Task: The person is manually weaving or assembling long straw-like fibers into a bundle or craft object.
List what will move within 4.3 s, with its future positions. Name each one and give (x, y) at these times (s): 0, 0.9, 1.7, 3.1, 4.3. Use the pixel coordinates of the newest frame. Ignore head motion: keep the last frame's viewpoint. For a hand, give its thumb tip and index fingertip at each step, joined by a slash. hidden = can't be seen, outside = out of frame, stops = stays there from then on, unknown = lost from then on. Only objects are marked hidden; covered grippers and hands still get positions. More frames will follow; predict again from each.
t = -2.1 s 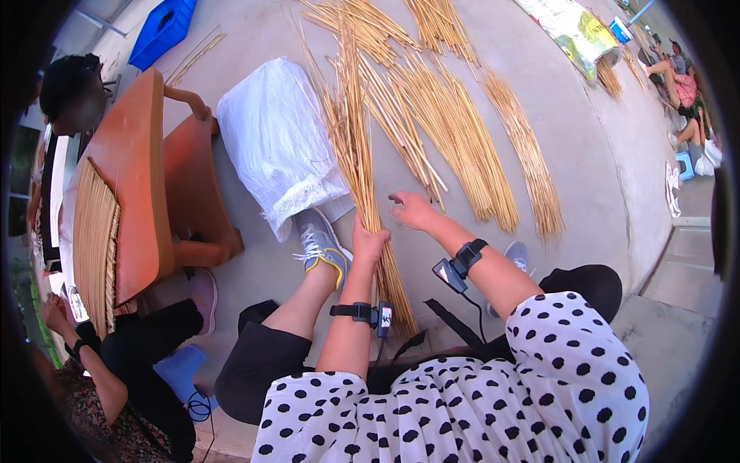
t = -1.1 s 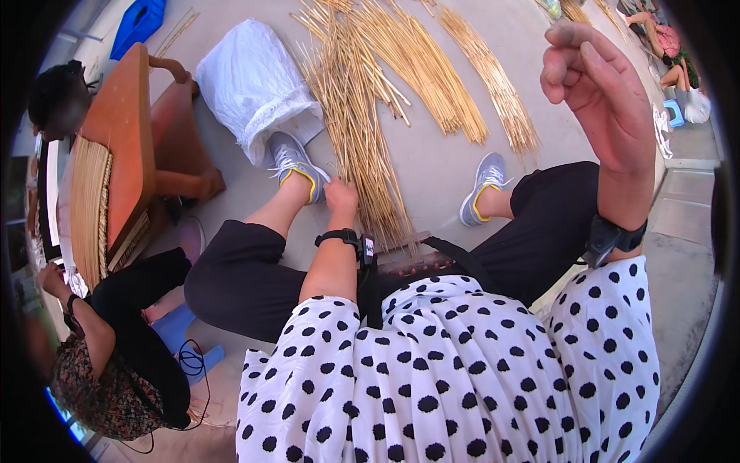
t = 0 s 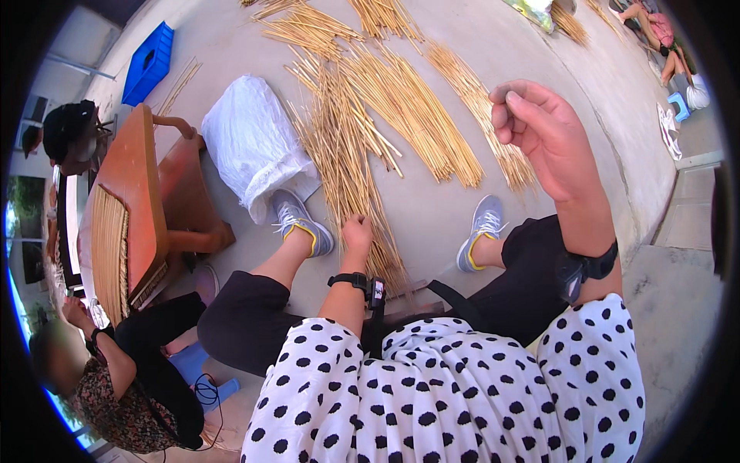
single long straw stalk: hidden (372, 240) (382, 194) hidden (366, 201)
left hand: (367, 218)/(364, 220) (381, 292)/(391, 281) (390, 249)/(396, 247) (396, 250)/(396, 252) (376, 256)/(379, 254)
right hand: (514, 97)/(493, 96) (362, 237)/(370, 237) (378, 208)/(387, 205) (380, 221)/(386, 209) (364, 217)/(366, 216)

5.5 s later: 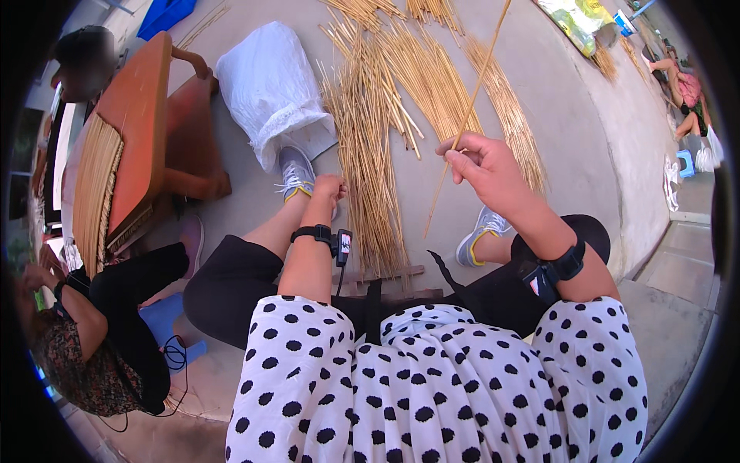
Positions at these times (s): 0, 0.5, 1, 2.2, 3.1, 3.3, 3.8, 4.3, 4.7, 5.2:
single long straw stalk: (468, 116) (474, 103) (398, 177) (334, 153) (339, 148) (339, 153) (340, 167) (345, 154) (346, 148) (345, 147)
left hand: (338, 171)/(339, 169) (330, 139)/(335, 140) (401, 184)/(399, 182) (394, 197)/(399, 189) (407, 206)/(410, 201) (406, 205)/(411, 200) (400, 206)/(404, 198) (398, 203)/(404, 197) (398, 205)/(407, 197) (401, 197)/(403, 202)
right hand: (448, 152)/(439, 149) (468, 149)/(458, 148) (414, 215)/(411, 206) (417, 206)/(415, 206) (424, 226)/(428, 225) (422, 226)/(429, 222) (424, 226)/(422, 225) (419, 227)/(422, 224) (420, 224)/(417, 233) (420, 218)/(423, 213)

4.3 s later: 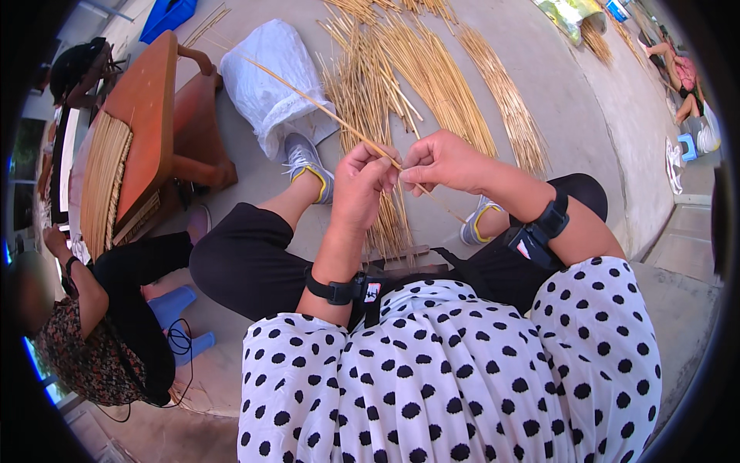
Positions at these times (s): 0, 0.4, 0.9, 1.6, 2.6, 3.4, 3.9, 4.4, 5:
single long straw stalk: (341, 122) (341, 115) (341, 117) (340, 118) (331, 124) (333, 124) (337, 131) (337, 140) (332, 138)
left hand: (386, 159)/(391, 154) (385, 158)/(393, 153) (389, 155)/(391, 160) (388, 155)/(394, 152) (398, 162)/(399, 162) (391, 159)/(396, 157) (390, 159)/(393, 153) (380, 158)/(384, 151) (362, 150)/(365, 142)

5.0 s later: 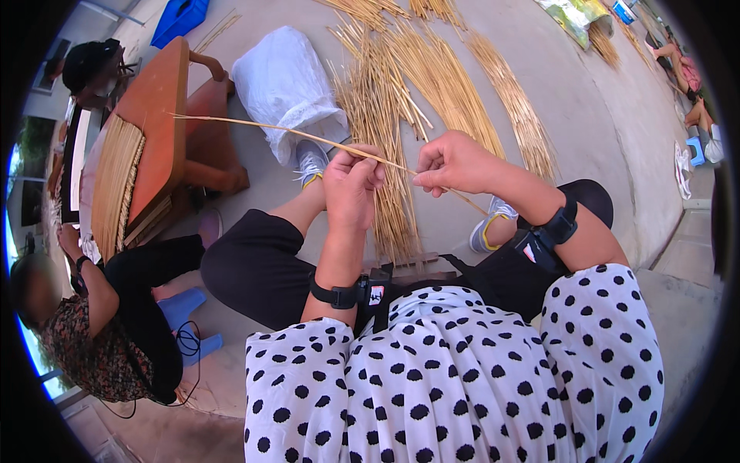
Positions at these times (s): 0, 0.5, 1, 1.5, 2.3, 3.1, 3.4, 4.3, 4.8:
single long straw stalk: (343, 147) (333, 140) (320, 142) (329, 160) (380, 144) (360, 141) (364, 140) (384, 149) (451, 143)
left hand: (373, 159)/(376, 151) (375, 163)/(380, 155) (359, 158)/(367, 159) (315, 149)/(324, 152) (356, 123)/(367, 129) (372, 151)/(376, 152) (375, 151)/(379, 150) (394, 154)/(397, 151) (433, 133)/(437, 126)
right hand: (416, 180)/(423, 183) (411, 181)/(412, 185) (411, 188)/(412, 192) (416, 197)/(418, 200) (431, 163)/(427, 165) (410, 172)/(410, 177) (411, 174)/(409, 178) (425, 182)/(425, 187) (466, 161)/(469, 162)

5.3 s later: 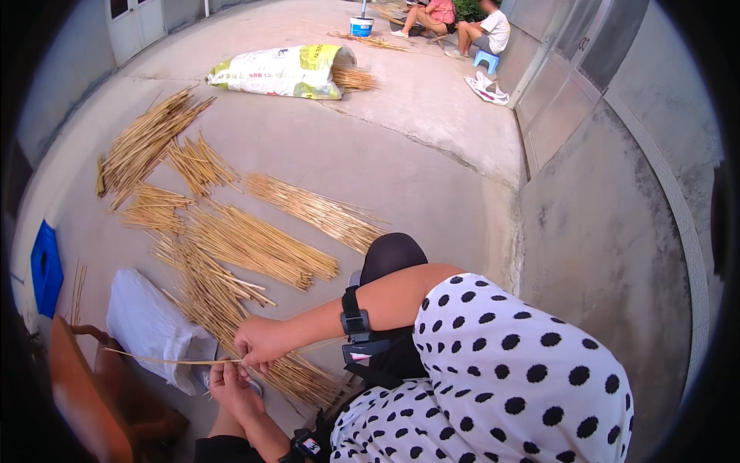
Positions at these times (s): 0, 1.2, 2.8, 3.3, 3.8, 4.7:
single long straw stalk: (229, 361) (222, 376) (223, 396) (212, 386) (213, 387) (226, 414)
left hand: (226, 364)/(225, 358) (224, 376)/(225, 371) (226, 396)/(224, 395) (224, 389)/(226, 387) (228, 391)/(230, 387) (199, 406)/(200, 404)
right hand: (247, 363)/(252, 362) (247, 376)/(253, 372) (251, 399)/(254, 397) (239, 389)/(247, 390) (239, 390)/(246, 392) (249, 410)/(262, 416)

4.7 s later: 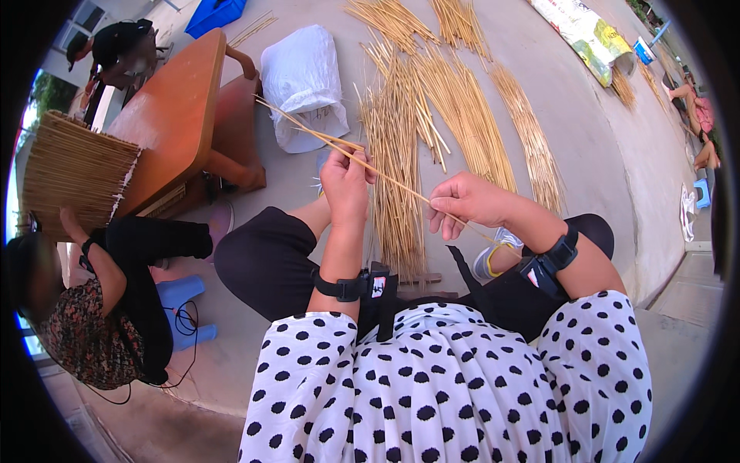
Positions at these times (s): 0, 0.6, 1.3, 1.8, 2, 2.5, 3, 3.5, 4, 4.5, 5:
single long straw stalk: (391, 181) (385, 142) (547, 163) (578, 159) (621, 136) (613, 78) hidden hidden hidden outside (634, 53)
white woven sack: (303, 89) (303, 89) (295, 89) (298, 95) outside stops
peeled straw sheath: (327, 137) (331, 160) hidden hidden hidden hidden hidden hidden hidden hidden hidden
left hand: (363, 151)/(367, 149) (335, 156)/(336, 156) (342, 163)/(336, 154) (357, 186)/(352, 179) (358, 176)/(351, 165) (333, 102)/(331, 97) (130, 11)/(132, 18) unknown
right hand: (430, 199)/(428, 216) (422, 178)/(418, 191) (557, 189)/(548, 198) (591, 191)/(577, 203) (633, 168)/(613, 182) (622, 59)/(603, 66) unknown

